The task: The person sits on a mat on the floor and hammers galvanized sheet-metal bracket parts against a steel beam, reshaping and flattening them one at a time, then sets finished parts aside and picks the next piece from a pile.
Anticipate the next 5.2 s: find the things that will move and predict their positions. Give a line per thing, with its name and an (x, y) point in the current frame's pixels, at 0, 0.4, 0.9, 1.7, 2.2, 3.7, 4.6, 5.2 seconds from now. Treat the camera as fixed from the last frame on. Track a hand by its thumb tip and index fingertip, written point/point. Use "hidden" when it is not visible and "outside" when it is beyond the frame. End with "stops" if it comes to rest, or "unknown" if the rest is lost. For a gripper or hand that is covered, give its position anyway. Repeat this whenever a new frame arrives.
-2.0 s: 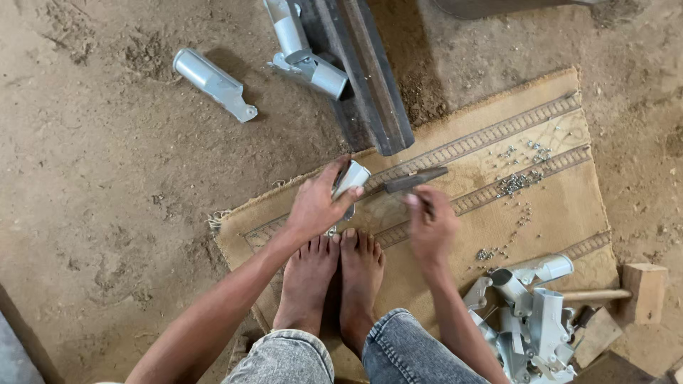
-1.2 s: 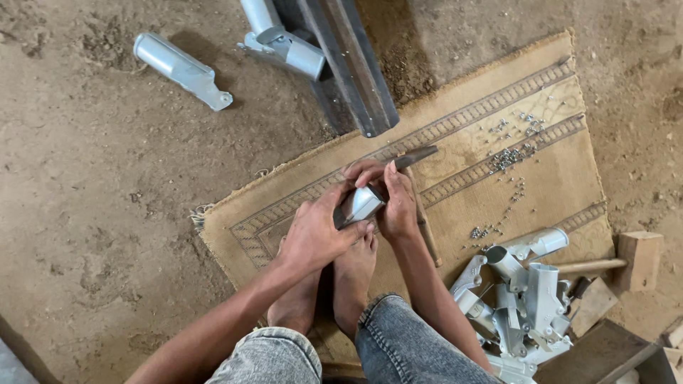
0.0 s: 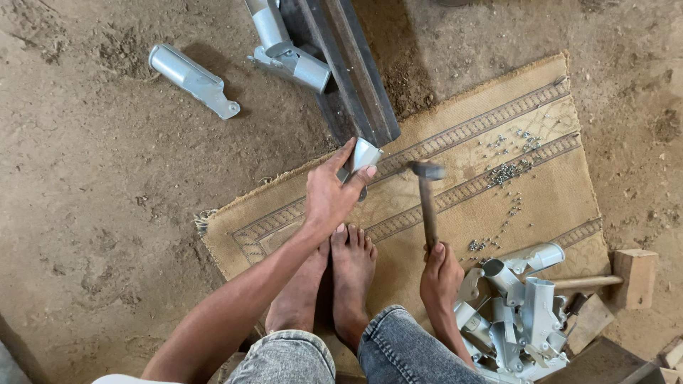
wooden-handled steel hammer: (426, 186) (445, 206) (391, 184) (401, 165) (417, 166) (538, 226) (425, 152) (395, 194)
galvanized tubular metal bracket: (364, 161) (365, 155) (353, 162) (362, 155) (360, 161) (362, 156) (360, 156) (355, 181)
left hand: (371, 174)/(349, 141) (375, 166)/(350, 135) (362, 177)/(339, 144) (368, 168)/(348, 137) (366, 174)/(344, 144) (368, 166)/(347, 136) (367, 172)/(345, 140) (369, 204)/(347, 157)
right hand: (436, 243)/(429, 247) (437, 253)/(440, 250) (428, 259)/(433, 258) (435, 249)/(439, 250) (438, 264)/(445, 257) (458, 277)/(455, 264) (437, 235)/(445, 233) (359, 218)/(367, 196)

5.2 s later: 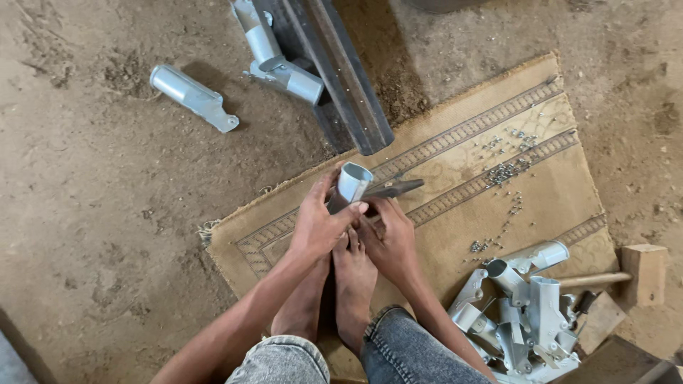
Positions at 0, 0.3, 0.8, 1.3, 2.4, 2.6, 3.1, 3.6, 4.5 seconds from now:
wooden-handled steel hammer: (391, 191) (391, 191) (391, 191) (391, 191) (391, 191) (391, 191) (392, 202) (431, 193) (633, 299)
galvanized tubular metal bracket: (351, 187) (347, 191) (347, 220) (362, 260) (334, 163) (326, 161) (328, 156) stops
left hand: (365, 208)/(343, 163) (349, 199)/(329, 168) (356, 206)/(324, 166) (354, 235)/(368, 224) (342, 179)/(340, 145) stops
right hand: (356, 221)/(363, 201) (357, 223)/(363, 209) (363, 225)/(365, 214) (376, 266)/(376, 275) (479, 157)/(483, 160) (382, 170)/(384, 167) (406, 250)/(424, 241) (425, 251)/(429, 249) (488, 282)/(494, 267)

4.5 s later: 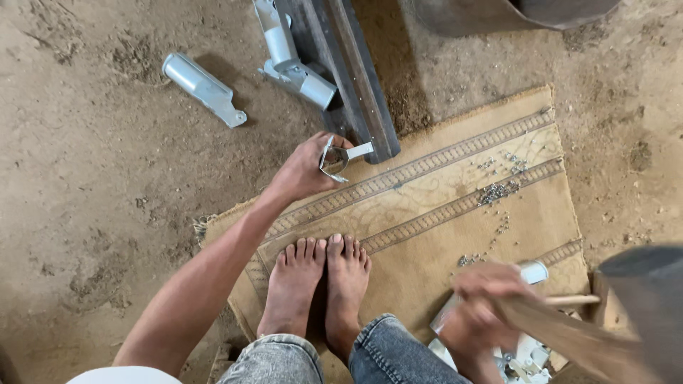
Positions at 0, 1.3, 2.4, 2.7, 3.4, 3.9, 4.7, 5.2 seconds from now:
wooden-handled steel hammer: (630, 320) (431, 212) (431, 212) (431, 212) (431, 212) (431, 212) (431, 212) (412, 201)
galvanized tubular metal bracket: (335, 160) (330, 226) hidden hidden hidden hidden hidden hidden
galvanized tubular metal bracket: (203, 89) (203, 89) (227, 147) (276, 163) (311, 206) (345, 215) (355, 230) (362, 183)
left hand: (346, 186)/(347, 150) (296, 171)/(329, 199) (215, 156)/(179, 65) (270, 131)/(274, 100) (307, 193)/(306, 158) (353, 221)/(342, 185) (365, 231)/(360, 205) (369, 177)/(356, 148)
right hand: (484, 297)/(489, 283) (327, 270)/(344, 251) (477, 209)/(487, 205) (493, 223)/(492, 215) (370, 164)/(372, 154) (384, 169)/(382, 159) (399, 199)/(369, 202) (418, 257)/(426, 257)

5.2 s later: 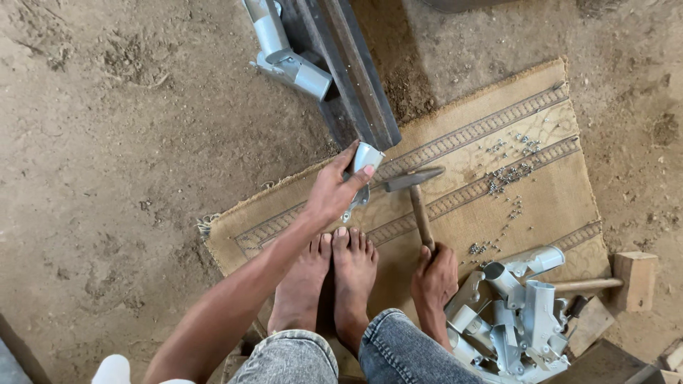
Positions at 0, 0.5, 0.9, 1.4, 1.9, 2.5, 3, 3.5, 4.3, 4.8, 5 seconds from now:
wooden-handled steel hammer: (415, 190) (445, 211) (570, 314) (410, 178) (428, 176) (413, 190) (402, 199) (427, 187) stops
galvanized tubular metal bracket: (364, 174) (365, 168) (365, 164) (364, 165) (368, 165) (364, 170) (353, 191) (356, 214) (346, 272) (335, 187) (338, 176)
left hand: (371, 167)/(356, 138) (371, 168)/(352, 138) (373, 164)/(355, 133) (371, 165)/(355, 136) (372, 168)/(356, 138) (367, 168)/(357, 140) (368, 205)/(354, 160) (376, 232)/(357, 187) (356, 262)/(367, 260) (349, 198)/(353, 169) (353, 173)/(351, 153)
right hand: (425, 245)/(434, 245) (435, 255)/(439, 252) (437, 293)/(445, 281) (434, 253)/(440, 248) (437, 245)/(452, 242) (327, 246)/(331, 232) (397, 262)/(412, 247) (371, 239)/(371, 227) (364, 278)/(366, 289) (483, 141)/(488, 135) (480, 142)/(484, 138)

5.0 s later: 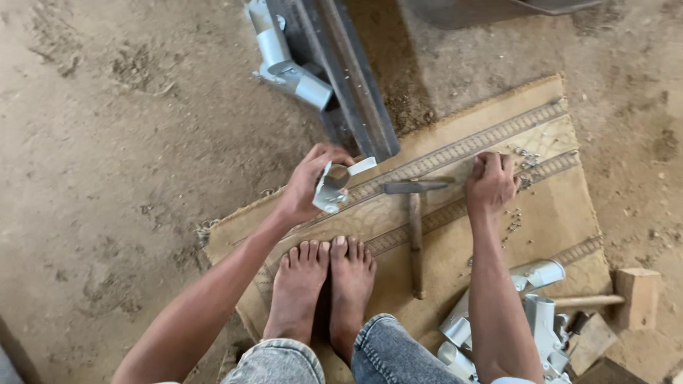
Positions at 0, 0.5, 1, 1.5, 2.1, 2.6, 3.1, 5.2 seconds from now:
wooden-handled steel hammer: (415, 201) (415, 201) (422, 202) (422, 181) (560, 299) (446, 202) (632, 353) hidden
galvanized tubular metal bracket: (335, 183) (325, 170) (336, 171) (337, 171) (340, 167) (340, 167) (341, 166) hidden
galvanized tubular metal bracket: (269, 37) (269, 37) (269, 37) (269, 37) (269, 37) (269, 37) (269, 37) (297, 158)
left hand: (350, 180)/(349, 162) (340, 163)/(342, 150) (347, 172)/(351, 160) (349, 184)/(349, 157) (349, 184)/(352, 157) (348, 184)/(352, 158) (345, 184)/(349, 159) (263, 127)/(301, 123)
right hand: (478, 153)/(482, 149) (372, 164)/(375, 154) (435, 265)/(432, 265) (434, 272)/(440, 266) (460, 296)/(454, 277) (426, 262)/(429, 256) (533, 323)/(535, 307) unknown

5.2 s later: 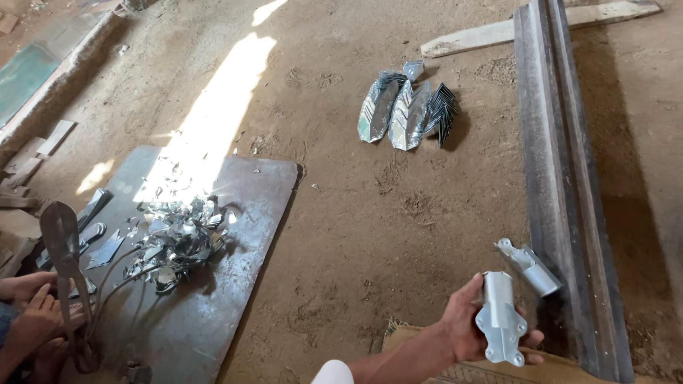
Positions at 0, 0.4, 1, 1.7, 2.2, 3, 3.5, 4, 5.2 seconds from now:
galvanized tubular metal bracket: (499, 318) (489, 336) (524, 371) (533, 382) outside outside (555, 379) (559, 379) (559, 383)
left hand: (476, 277)/(516, 293) (473, 295)/(504, 328) outside/(527, 352) outside/(531, 355) outside outside/(550, 363) (564, 379)/(557, 347) stops

